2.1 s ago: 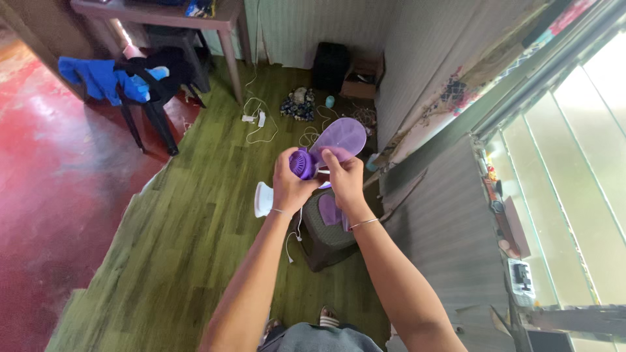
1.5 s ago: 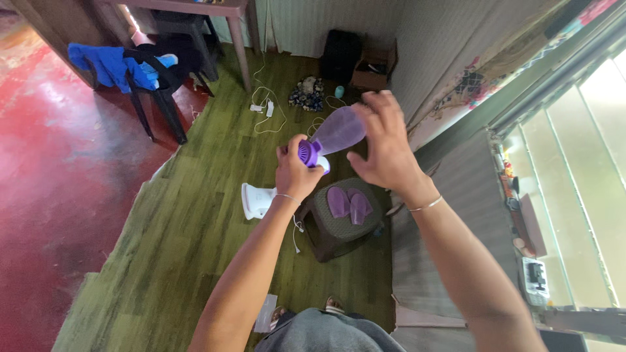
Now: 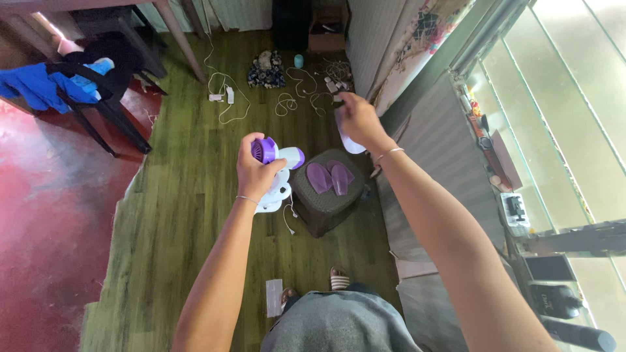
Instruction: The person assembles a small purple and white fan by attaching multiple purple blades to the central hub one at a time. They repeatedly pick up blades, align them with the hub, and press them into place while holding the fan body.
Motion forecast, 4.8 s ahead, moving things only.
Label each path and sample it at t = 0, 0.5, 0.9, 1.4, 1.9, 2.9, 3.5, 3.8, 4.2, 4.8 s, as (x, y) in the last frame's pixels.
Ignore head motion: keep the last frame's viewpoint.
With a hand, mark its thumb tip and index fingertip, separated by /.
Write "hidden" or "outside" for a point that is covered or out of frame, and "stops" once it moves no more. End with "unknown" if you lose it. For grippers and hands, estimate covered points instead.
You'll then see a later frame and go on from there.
purple and white fan body: (276, 164) (277, 166) (276, 175) (271, 177) (271, 180) (271, 191) (227, 204) (210, 188) (206, 152) (239, 112)
translucent purple fan blade: (349, 131) (362, 148) (352, 167) (332, 173) (334, 171) (339, 168) stops
left hand: (282, 160)/(261, 137) (284, 167)/(261, 147) (282, 179)/(259, 166) (278, 181)/(256, 172) (278, 184)/(256, 176) (274, 189)/(251, 184) (232, 195)/(209, 192) (200, 169)/(192, 169) (157, 125)/(164, 129) (154, 118)/(168, 96)
right hand: (344, 108)/(341, 95) (378, 146)/(376, 145) (362, 177)/(362, 177) (337, 179)/(337, 180) (336, 182)/(338, 179) (296, 202)/(291, 184) (305, 193)/(303, 181) (271, 193)/(271, 171) (227, 185)/(238, 156) (251, 159)/(256, 151)

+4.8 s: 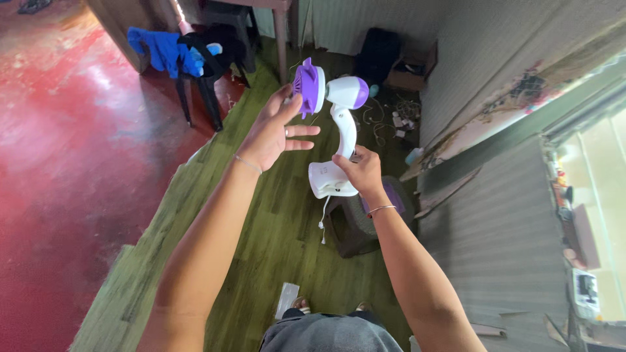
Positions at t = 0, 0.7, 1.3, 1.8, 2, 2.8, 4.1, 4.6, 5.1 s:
purple and white fan body: (337, 115) (382, 128) (365, 130) (367, 138) (367, 138) (381, 144) (384, 153) (358, 150) (332, 148)
left hand: (294, 98)/(295, 86) (409, 146)/(403, 127) (386, 139)/(368, 156) (368, 150)/(345, 153) (370, 150)/(347, 156) (381, 156)/(361, 161) (387, 164)/(370, 171) (365, 154)/(355, 151) (358, 143)/(354, 150)
right hand: (334, 158)/(338, 153) (377, 165)/(373, 141) (420, 141)/(425, 114) (380, 136)/(429, 80) (381, 128)/(415, 92) (395, 134)/(432, 105) (396, 144)/(436, 113) (398, 150)/(401, 134) (353, 160)/(359, 151)

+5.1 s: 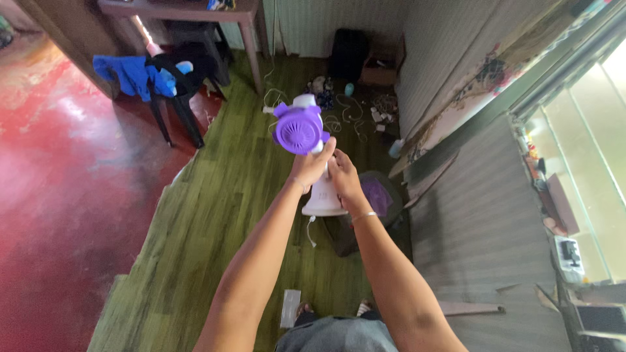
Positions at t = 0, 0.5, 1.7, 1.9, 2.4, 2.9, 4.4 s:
purple and white fan body: (309, 151) (296, 133) (313, 143) (309, 146) (307, 160) (308, 180) (307, 207)
left hand: (333, 143)/(331, 150) (320, 136)/(316, 143) (291, 163)/(272, 140) (302, 153)/(294, 133) (312, 151)/(304, 145) (306, 169)/(302, 158) (307, 201)/(283, 191)
right hand: (332, 159)/(337, 150) (325, 169)/(330, 155) (340, 177)/(344, 167) (336, 173)/(334, 167) (330, 175)/(326, 175) (384, 185)/(381, 185) (358, 203)/(360, 203)

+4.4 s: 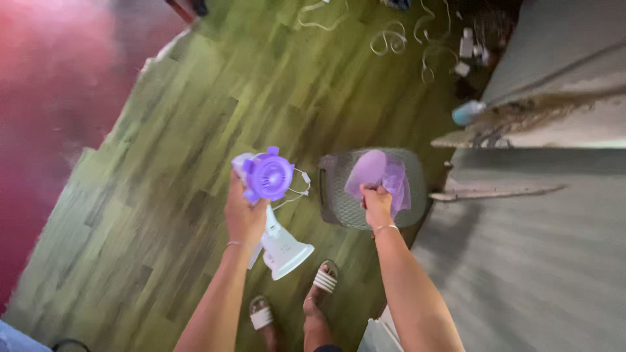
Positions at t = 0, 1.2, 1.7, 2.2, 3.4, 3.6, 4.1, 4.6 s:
purple and white fan body: (268, 201) (265, 230) (260, 247) (239, 348) (281, 255) (280, 219) (267, 177) (256, 166)
translucent pinkish-purple fan blade: (366, 173) (312, 302) outside outside hidden hidden hidden hidden
left hand: (272, 193)/(241, 163) (276, 227)/(214, 166) (267, 241)/(204, 173) outside/(174, 236) (293, 236)/(290, 158) (308, 197)/(310, 126) (313, 164)/(336, 95) (306, 162)/(325, 98)
right hand: (361, 185)/(363, 186) (315, 262)/(275, 214) (312, 305)/(278, 257) outside/(313, 317) (470, 252)/(439, 239) (461, 221)/(438, 195) (437, 194)/(418, 167) (393, 168)/(385, 155)

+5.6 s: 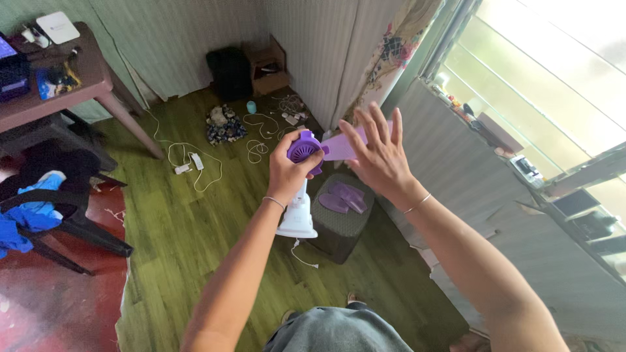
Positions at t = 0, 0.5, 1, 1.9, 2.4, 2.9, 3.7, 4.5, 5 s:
purple and white fan body: (302, 170) (311, 163) (315, 170) (312, 192) (304, 194) (297, 194) (293, 195) (310, 183) (311, 174)
translucent purple fan blade: (351, 195) (351, 195) (351, 195) (351, 195) (351, 195) (334, 190) (340, 184) (367, 156) (352, 127)
translucent pinkish-purple fan blade: (354, 143) (356, 147) (364, 149) (327, 152) (299, 161) (290, 168) (274, 166) (288, 153) (314, 128)
left hand: (321, 152)/(310, 132) (328, 146)/(316, 124) (326, 171)/(318, 125) (318, 189)/(306, 173) (308, 192)/(291, 186) (300, 193)/(285, 188) (290, 191)/(276, 191) (307, 179)/(293, 171) (316, 165)/(299, 152)
right hand: (349, 163)/(340, 119) (362, 162)/(361, 128) (365, 161)/(364, 131) (381, 195)/(383, 183) (352, 201)/(352, 196) (336, 203)/(342, 193) (343, 196)/(345, 195) (361, 165)/(359, 163) (344, 142)/(342, 140)

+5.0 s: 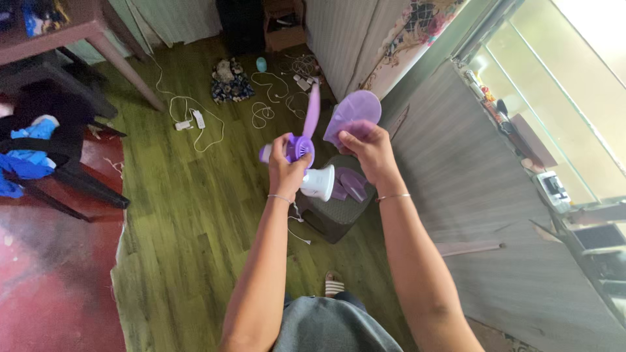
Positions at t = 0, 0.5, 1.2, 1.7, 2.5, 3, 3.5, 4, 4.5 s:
purple and white fan body: (302, 164) (291, 155) (295, 164) (297, 164) (305, 168) (310, 176) (302, 168) (308, 168) (306, 174)
translucent purple fan blade: (353, 119) (341, 77) (341, 84) (339, 91) (356, 101) (364, 134) (354, 140) (353, 147) (328, 135)
translucent pinkish-purple fan blade: (312, 110) (335, 125) (357, 160) (356, 163) (364, 171) (352, 191) (340, 190) (339, 189) (335, 175)
left hand: (310, 155)/(292, 136) (296, 147)/(293, 122) (301, 144)/(307, 119) (301, 140)/(308, 119) (319, 146)/(323, 124) (322, 160)/(329, 140) (328, 161)/(331, 141) (326, 165)/(329, 147) (313, 168)/(304, 147)
right hand: (343, 134)/(342, 132) (333, 99)/(331, 92) (332, 105)/(330, 102) (332, 116)/(330, 112) (343, 125)/(340, 122) (363, 131)/(362, 102) (358, 142)/(357, 129) (355, 149)/(354, 139) (377, 137)/(376, 142)

